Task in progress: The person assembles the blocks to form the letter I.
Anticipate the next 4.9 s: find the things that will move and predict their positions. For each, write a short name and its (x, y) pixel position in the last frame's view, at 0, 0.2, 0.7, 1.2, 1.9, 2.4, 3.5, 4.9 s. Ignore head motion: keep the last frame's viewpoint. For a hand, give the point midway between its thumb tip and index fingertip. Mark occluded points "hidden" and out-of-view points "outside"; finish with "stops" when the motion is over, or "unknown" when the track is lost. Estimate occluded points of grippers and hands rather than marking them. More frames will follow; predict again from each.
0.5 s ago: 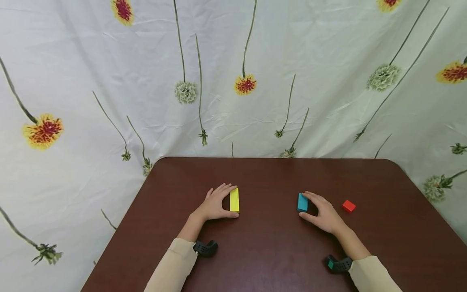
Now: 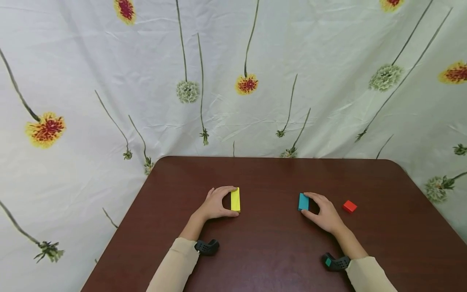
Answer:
long yellow block: (236, 199) (236, 200) (236, 199) (236, 200) (240, 198) (248, 198) (263, 200) (270, 203)
left hand: (229, 200) (229, 200) (229, 200) (229, 200) (234, 199) (241, 199) (257, 200) (264, 204)

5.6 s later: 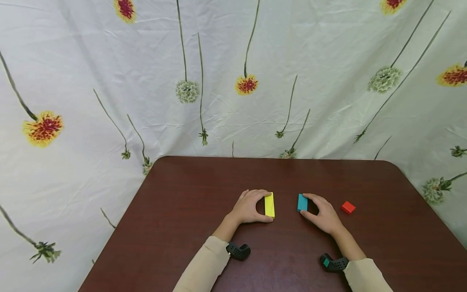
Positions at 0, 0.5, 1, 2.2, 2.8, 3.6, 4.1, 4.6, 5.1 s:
blue rectangular block: (302, 203) (302, 203) (302, 203) (303, 203) (301, 202) (294, 212) (285, 217) (277, 223) (272, 228)

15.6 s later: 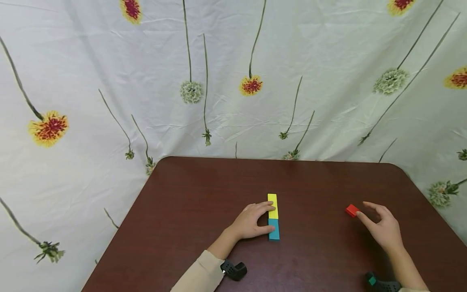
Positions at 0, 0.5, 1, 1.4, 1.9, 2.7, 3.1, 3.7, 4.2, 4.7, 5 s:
small red block: (352, 211) (352, 211) (352, 210) (352, 210) (351, 208) (338, 200) (332, 196) (322, 191) (312, 187) (305, 185) (299, 186)
right hand: (350, 207) (348, 208) (344, 210) (344, 210) (343, 209) (330, 199) (325, 196) (314, 191) (305, 187) (297, 185) (292, 186)

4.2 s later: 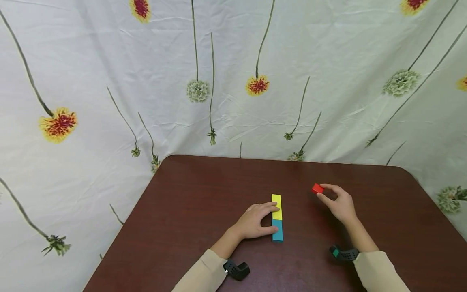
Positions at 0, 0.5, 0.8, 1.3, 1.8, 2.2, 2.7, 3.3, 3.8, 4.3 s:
small red block: (317, 189) (310, 187) (304, 188) (294, 188) (286, 187) (281, 187) (278, 188) stops
right hand: (310, 189) (302, 186) (296, 187) (287, 187) (278, 187) (273, 187) (270, 187) stops

